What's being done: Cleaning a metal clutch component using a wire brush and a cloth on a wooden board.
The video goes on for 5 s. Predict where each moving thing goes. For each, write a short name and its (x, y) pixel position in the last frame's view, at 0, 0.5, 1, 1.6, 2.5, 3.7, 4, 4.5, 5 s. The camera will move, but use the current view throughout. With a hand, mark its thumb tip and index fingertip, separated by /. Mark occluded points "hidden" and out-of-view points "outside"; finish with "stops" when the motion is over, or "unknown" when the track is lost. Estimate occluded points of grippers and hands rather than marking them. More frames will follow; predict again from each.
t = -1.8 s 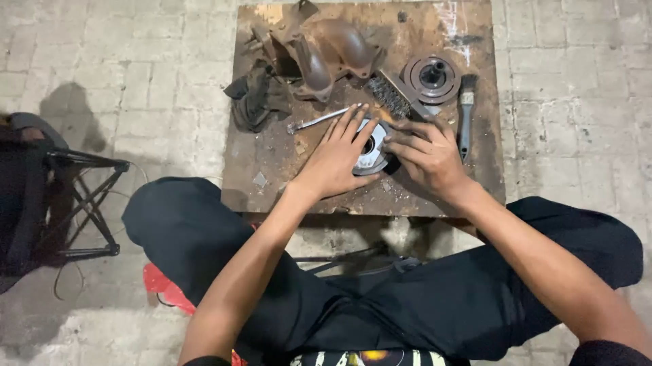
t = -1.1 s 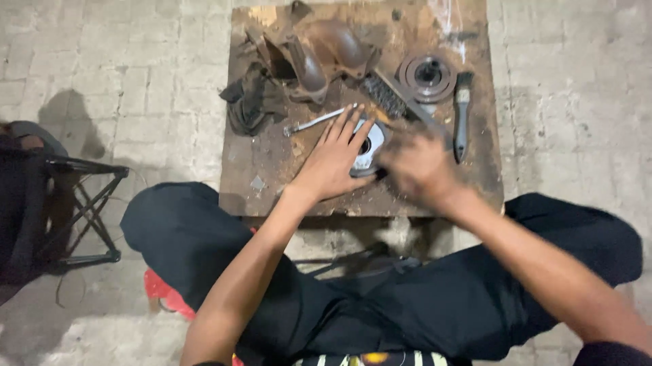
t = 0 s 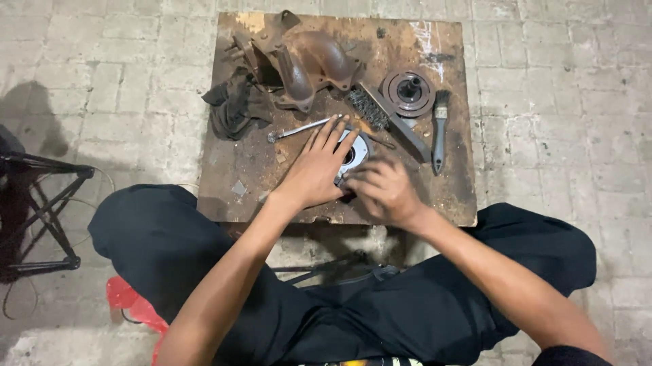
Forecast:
small folded grey sandpaper piece: (346, 181) (366, 148) (343, 178) (350, 174) (367, 148) (348, 176) (347, 176) (370, 148) (346, 177)
right hand: (353, 185)/(344, 183) (370, 156)/(364, 155) (360, 181)/(347, 180) (360, 177)/(350, 170) (371, 154)/(366, 148) (361, 179)/(353, 178) (357, 182)/(352, 182) (377, 151)/(371, 151) (360, 184)/(352, 184)

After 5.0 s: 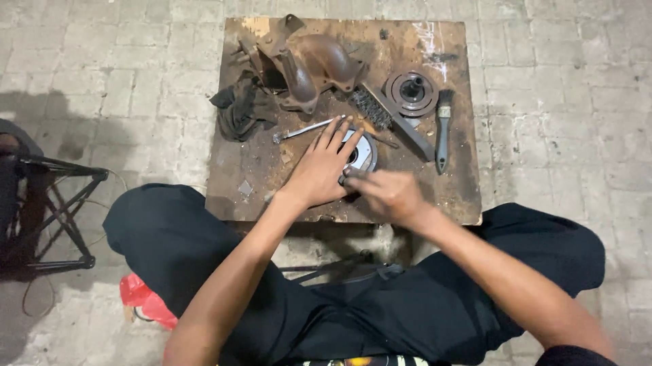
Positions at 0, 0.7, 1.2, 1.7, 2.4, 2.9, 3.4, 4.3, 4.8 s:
small folded grey sandpaper piece: (347, 176) (348, 175) (367, 160) (363, 166) (368, 160) (351, 178) (365, 163) (349, 177) (368, 157)
left hand: (349, 177)/(359, 128) (348, 177)/(359, 125) (358, 184)/(361, 128) (359, 184)/(360, 128) (360, 186)/(360, 130) (349, 184)/(359, 127) (359, 183)/(359, 127) (350, 185)/(360, 126) (361, 182)/(360, 125)
right hand: (362, 183)/(354, 182) (362, 176)/(357, 178) (373, 163)/(375, 168) (373, 168)/(377, 175) (376, 162)/(369, 163) (361, 183)/(358, 184) (372, 165)/(372, 171) (363, 182)/(359, 182) (377, 159)/(372, 158)

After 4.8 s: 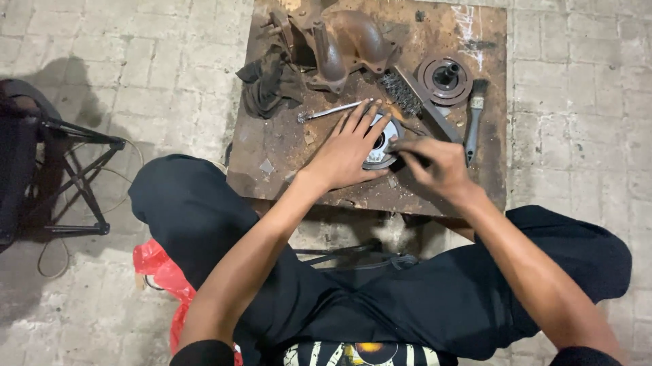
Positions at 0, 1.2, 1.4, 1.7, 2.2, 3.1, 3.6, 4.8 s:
small folded grey sandpaper piece: (392, 147) (374, 169) (394, 158) (397, 150) (379, 174) (383, 168) (395, 152) (377, 168)
left hand: (382, 173)/(387, 115) (378, 168)/(390, 116) (383, 174)/(391, 117) (386, 176)/(390, 119) (380, 174)/(391, 120) (376, 177)/(386, 120) (383, 173)/(387, 117) (369, 175)/(390, 118)
right hand: (400, 150)/(397, 149) (394, 175)/(390, 180) (398, 158)/(400, 169) (404, 158)/(400, 160) (394, 181)/(389, 180) (398, 178)/(397, 183) (405, 157)/(412, 170) (388, 180)/(386, 187)

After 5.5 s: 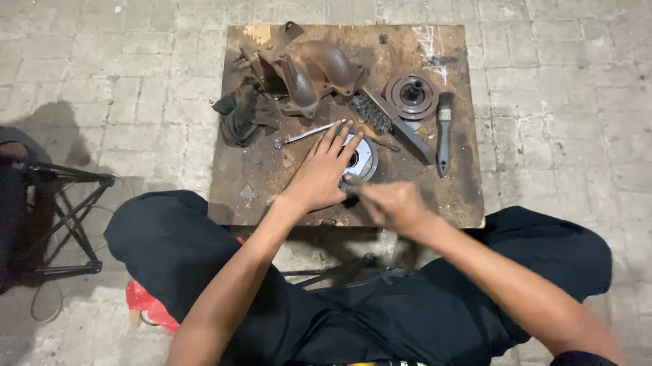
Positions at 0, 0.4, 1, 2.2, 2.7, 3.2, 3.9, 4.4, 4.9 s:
small folded grey sandpaper piece: (349, 184) (361, 171) (354, 186) (376, 126) (363, 150) (363, 165) (354, 156) stops
left hand: (345, 185)/(359, 133) (357, 190)/(359, 131) (351, 187)/(358, 133) (358, 197)/(362, 140) (359, 202)/(358, 146) (357, 190)/(346, 120) (353, 187)/(343, 124) (353, 187)/(344, 124) (358, 191)/(345, 124)
right hand: (363, 193)/(364, 201) (374, 178)/(372, 187) (365, 190)/(371, 204) (391, 129)/(389, 125) (362, 140)/(367, 134) (361, 175)/(363, 163) (350, 161)/(363, 164) stops

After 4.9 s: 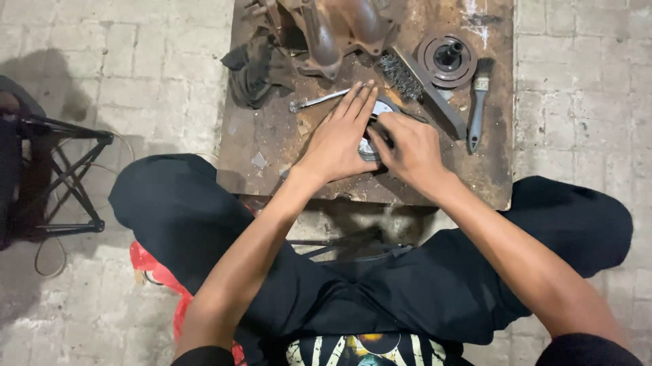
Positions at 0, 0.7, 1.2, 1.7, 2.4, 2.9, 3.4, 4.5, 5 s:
small folded grey sandpaper piece: (377, 126) (384, 141) (379, 128) (378, 127) (383, 136) (379, 126) (382, 126) (388, 150) (386, 145)
right hand: (371, 132)/(384, 137) (381, 142)/(392, 148) (378, 136)/(387, 137) (375, 133)/(387, 135) (378, 141)/(390, 142) (376, 131)/(385, 134) (381, 130)/(390, 134) (384, 152)/(396, 160) (384, 147)/(394, 155)

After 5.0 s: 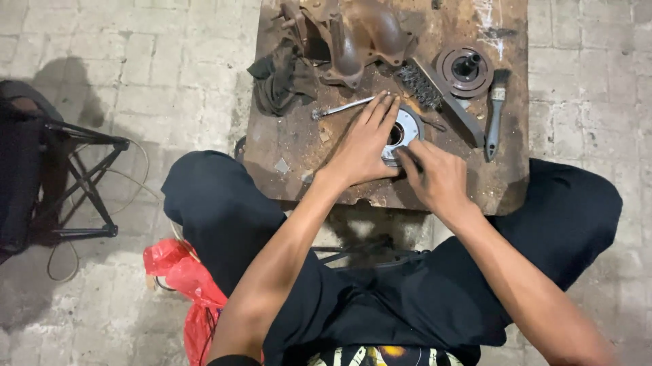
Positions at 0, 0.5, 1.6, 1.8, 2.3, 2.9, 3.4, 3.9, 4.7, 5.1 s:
small folded grey sandpaper piece: (403, 151) (398, 139) (411, 146) (413, 144) (412, 144) (410, 142) (407, 137) stops
right hand: (401, 153)/(412, 161) (395, 144)/(402, 150) (409, 154)/(411, 140) (408, 152)/(413, 145) (399, 154)/(416, 150) (399, 153)/(412, 151) (392, 145)/(409, 147) (390, 144)/(407, 145) (395, 136)/(411, 126) (395, 138)/(410, 141)

